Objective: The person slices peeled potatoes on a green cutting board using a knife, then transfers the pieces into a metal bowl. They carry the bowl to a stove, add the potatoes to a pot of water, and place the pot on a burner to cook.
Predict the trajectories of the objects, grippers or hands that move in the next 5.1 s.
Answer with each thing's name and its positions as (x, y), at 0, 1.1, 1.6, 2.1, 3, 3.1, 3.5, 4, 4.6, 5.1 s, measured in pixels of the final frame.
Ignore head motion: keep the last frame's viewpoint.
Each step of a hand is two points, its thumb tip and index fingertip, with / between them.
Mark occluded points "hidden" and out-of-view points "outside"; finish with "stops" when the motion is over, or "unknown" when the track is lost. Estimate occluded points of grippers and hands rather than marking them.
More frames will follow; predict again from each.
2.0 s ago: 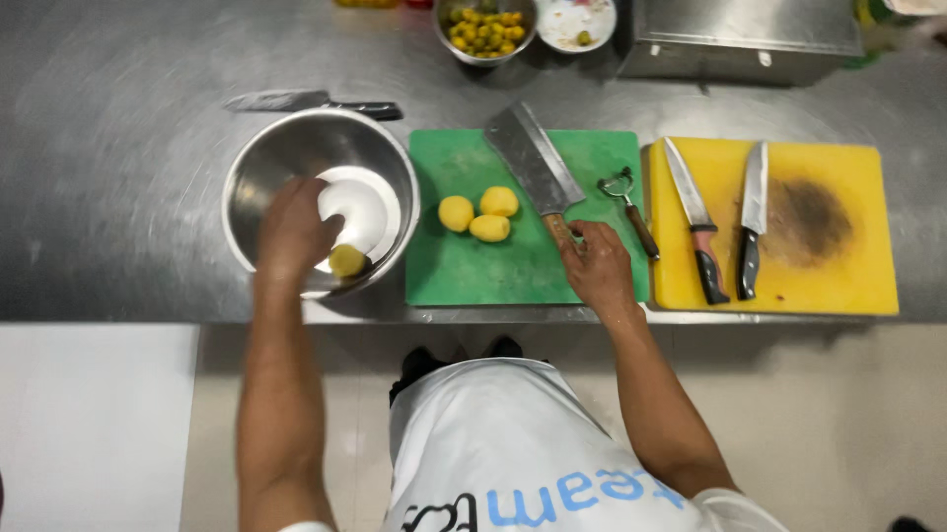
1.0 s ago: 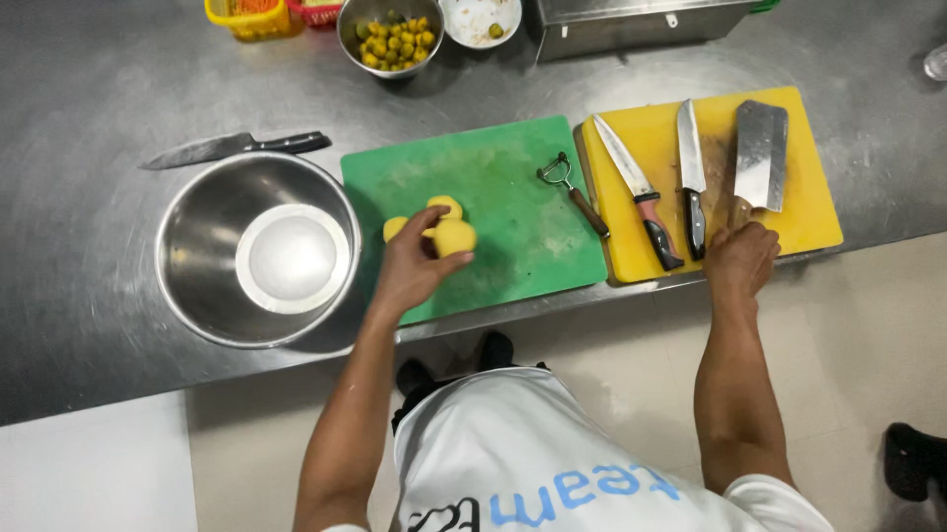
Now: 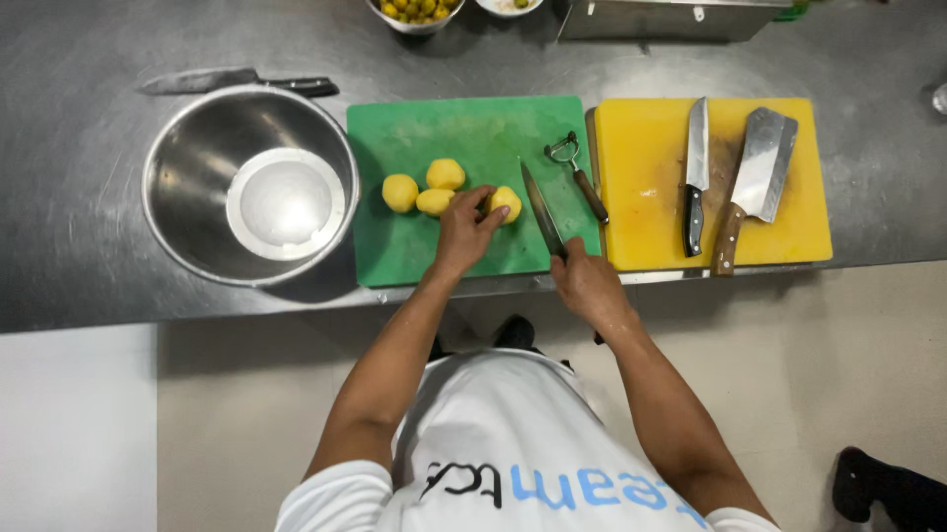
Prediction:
knife with red and black handle: (553, 241) (536, 239) (519, 241) (525, 235) (527, 256) (528, 244) (532, 250) (512, 241) (525, 259) (507, 227)
peeled potato: (503, 204) (509, 203) (508, 202) (512, 204) (525, 199) stops
peeled potato: (445, 174) (445, 174) (445, 174) (445, 174) (487, 184) (505, 215) (495, 218) (496, 220) (497, 219) (496, 212)
left hand: (506, 211)/(492, 191) (501, 210)/(485, 193) (502, 214)/(483, 198) (509, 209)/(488, 196) (494, 204)/(485, 167) (511, 237)/(496, 194) (497, 242)/(492, 214) stops
right hand: (554, 262)/(571, 254) (539, 262)/(553, 255) (524, 271)/(535, 264) (528, 252)/(528, 214) (528, 268)/(537, 259) (529, 261)/(540, 255) (538, 278)/(552, 270) (516, 268)/(526, 258) (532, 284)/(547, 278) (509, 249)/(518, 238)

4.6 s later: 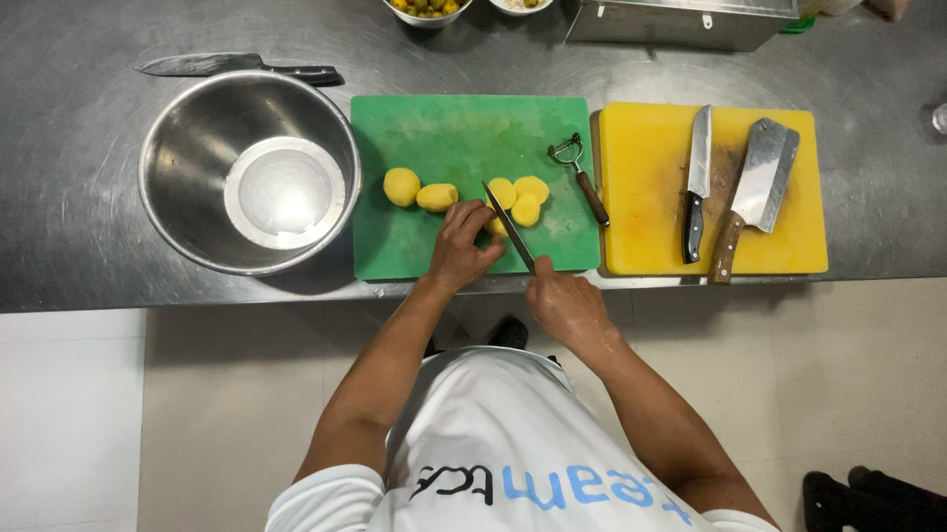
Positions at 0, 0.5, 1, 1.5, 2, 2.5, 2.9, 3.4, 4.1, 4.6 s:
knife with red and black handle: (525, 257) (508, 225) (522, 254) (515, 254) (500, 260) (501, 249) (502, 247) (500, 262) (493, 237) (487, 266)
peeled potato: (436, 197) (436, 197) (454, 207) (471, 217) (465, 219) (461, 227) (458, 214) (458, 226) (460, 217) (470, 218)
peeled potato: (401, 186) (401, 186) (401, 186) (401, 186) (401, 186) (401, 186) (401, 186) (401, 186) (401, 186) (435, 223)
left hand: (495, 238)/(492, 214) (498, 236)/(493, 211) (449, 203)/(453, 189) (471, 215)/(463, 200) (471, 220)/(452, 208) (457, 225)/(446, 218) (465, 225)/(449, 211) (453, 249)/(450, 227) (456, 238)/(458, 217) (444, 243)/(431, 211)
right hand: (531, 283)/(546, 277) (509, 247)/(518, 236) (527, 272)/(533, 251) (520, 276)/(530, 261) (508, 287)/(519, 278) (506, 265)/(518, 254) (505, 268)/(520, 261) (510, 281)/(521, 273) (500, 256)/(513, 253) (494, 290)/(506, 283)

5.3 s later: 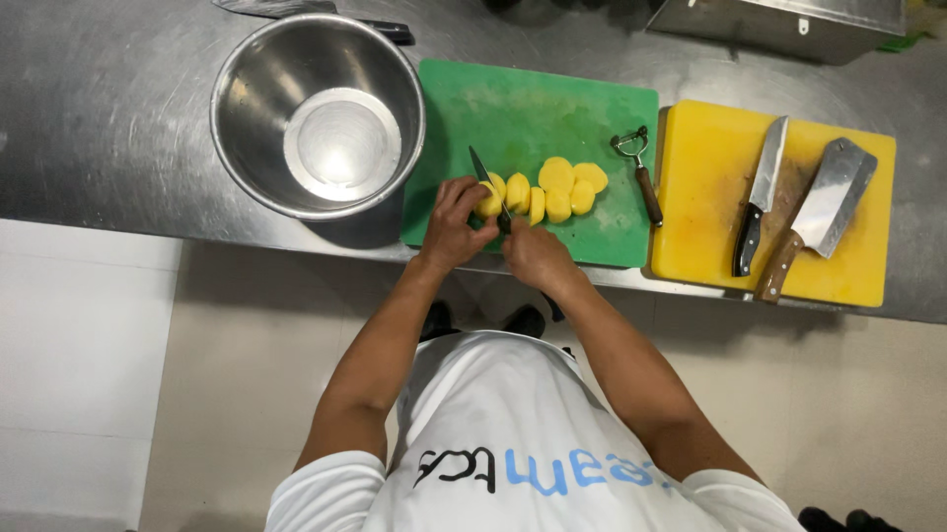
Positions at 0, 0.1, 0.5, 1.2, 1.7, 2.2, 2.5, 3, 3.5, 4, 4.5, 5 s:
knife with red and black handle: (503, 217) (510, 217) (531, 234) (526, 218) (515, 235) (544, 196) (628, 183) stops
peeled potato: (490, 195) (493, 194) (493, 210) (495, 207) (496, 201) (495, 192) (502, 184) (506, 180) hidden hidden hidden hidden
pile of potato slices: (558, 189) (558, 189) (558, 189) (558, 189) (558, 189) (558, 189) (558, 189) (555, 186) (545, 177) (562, 176) (557, 170) (556, 158)
left hand: (491, 218)/(487, 189) (496, 223)/(493, 193) (494, 229)/(489, 198) (496, 225)/(502, 194) (490, 220)/(487, 194) (488, 214)/(487, 185) (495, 198)/(501, 161) (499, 216)/(494, 142) (495, 212)/(514, 141) (542, 222)/(548, 138) (540, 227)/(523, 126) (551, 222)/(541, 121)
right hand: (508, 238)/(520, 233) (509, 236)/(517, 233) (534, 254)/(548, 252) (529, 238)/(545, 235) (514, 263)/(530, 253) (544, 221)/(560, 216) (626, 216)/(645, 200) (582, 214)/(610, 171) (541, 226)/(584, 153) (560, 223)/(597, 176) (570, 204)/(582, 170) (557, 218)/(574, 128)

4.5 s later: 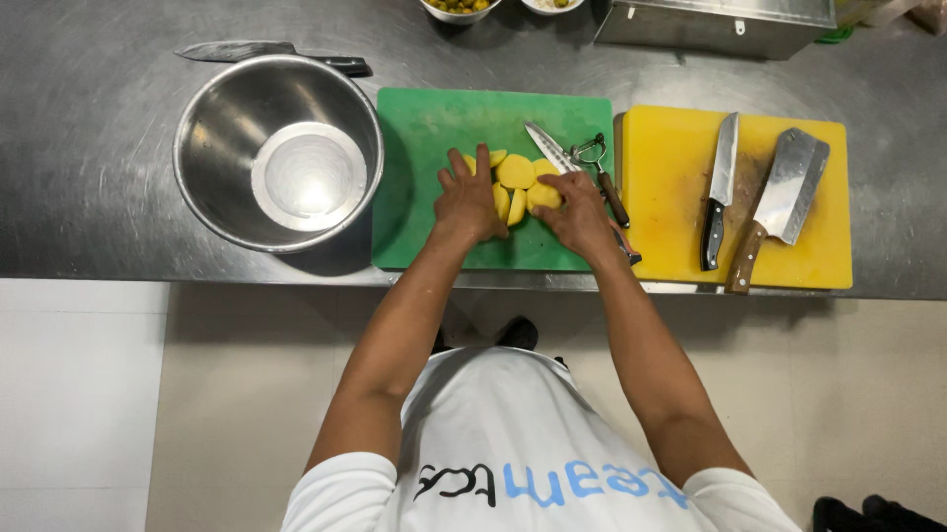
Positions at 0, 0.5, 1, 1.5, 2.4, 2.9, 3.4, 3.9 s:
pile of potato slices: (515, 183) (514, 172) (516, 169) (524, 180) (294, 151) (300, 185) (279, 170) (279, 170)
left hand: (506, 240)/(479, 144) (517, 234)/(498, 137) (521, 214)/(504, 150) (531, 214)/(514, 153) (323, 199)/(294, 120) (299, 211)/(290, 159) (386, 133)/(386, 119) (505, 155)/(510, 144)
right hand: (533, 214)/(542, 181) (524, 229)/(531, 141) (509, 180)/(510, 146) (519, 165)/(521, 148) (283, 130)/(300, 115) (293, 161)/(301, 156) (457, 184)/(502, 141) (469, 188)/(490, 170)

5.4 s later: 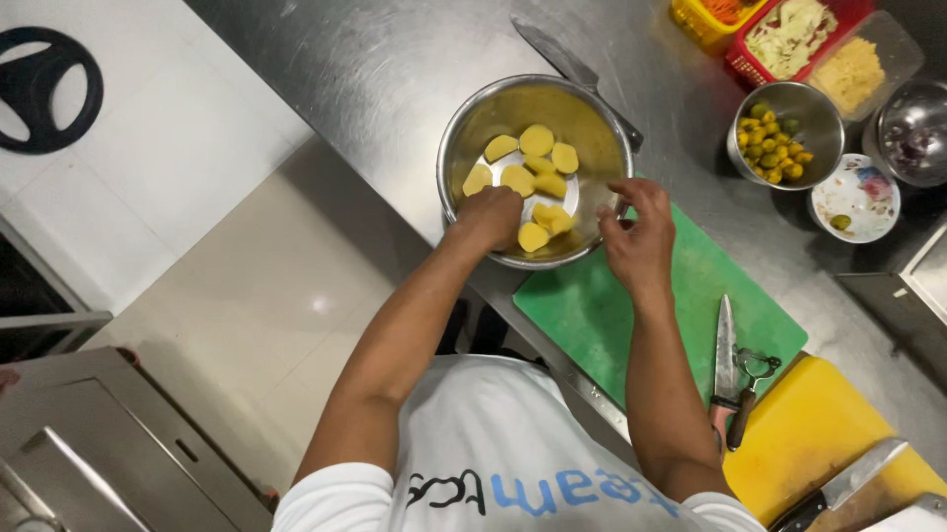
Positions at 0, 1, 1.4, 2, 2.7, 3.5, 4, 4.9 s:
large steel bowl: (534, 171) (344, 204) (160, 433) outside outside hidden hidden hidden
pile of potato slices: (527, 180) (309, 265) outside outside outside hidden hidden hidden
left hand: (506, 224)/(513, 212) (360, 249)/(349, 231) outside outside outside outside outside outside
right hand: (602, 209)/(611, 186) (414, 219)/(406, 201) (172, 415)/(156, 412) outside outside outside outside outside

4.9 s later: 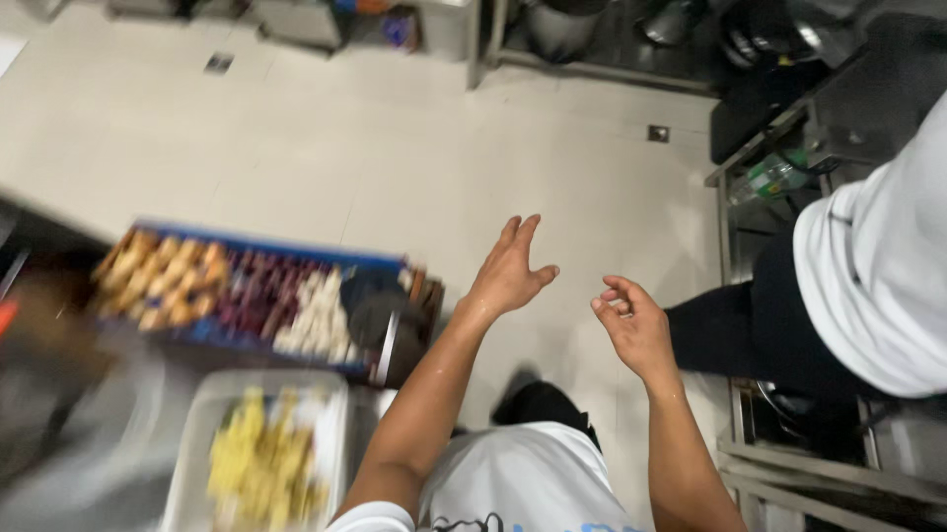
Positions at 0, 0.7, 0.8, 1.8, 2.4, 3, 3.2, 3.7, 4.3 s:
left hand: (553, 273)/(530, 217) (563, 5)/outside outside outside outside outside outside outside outside
right hand: (596, 304)/(608, 281) outside outside outside outside outside outside outside outside

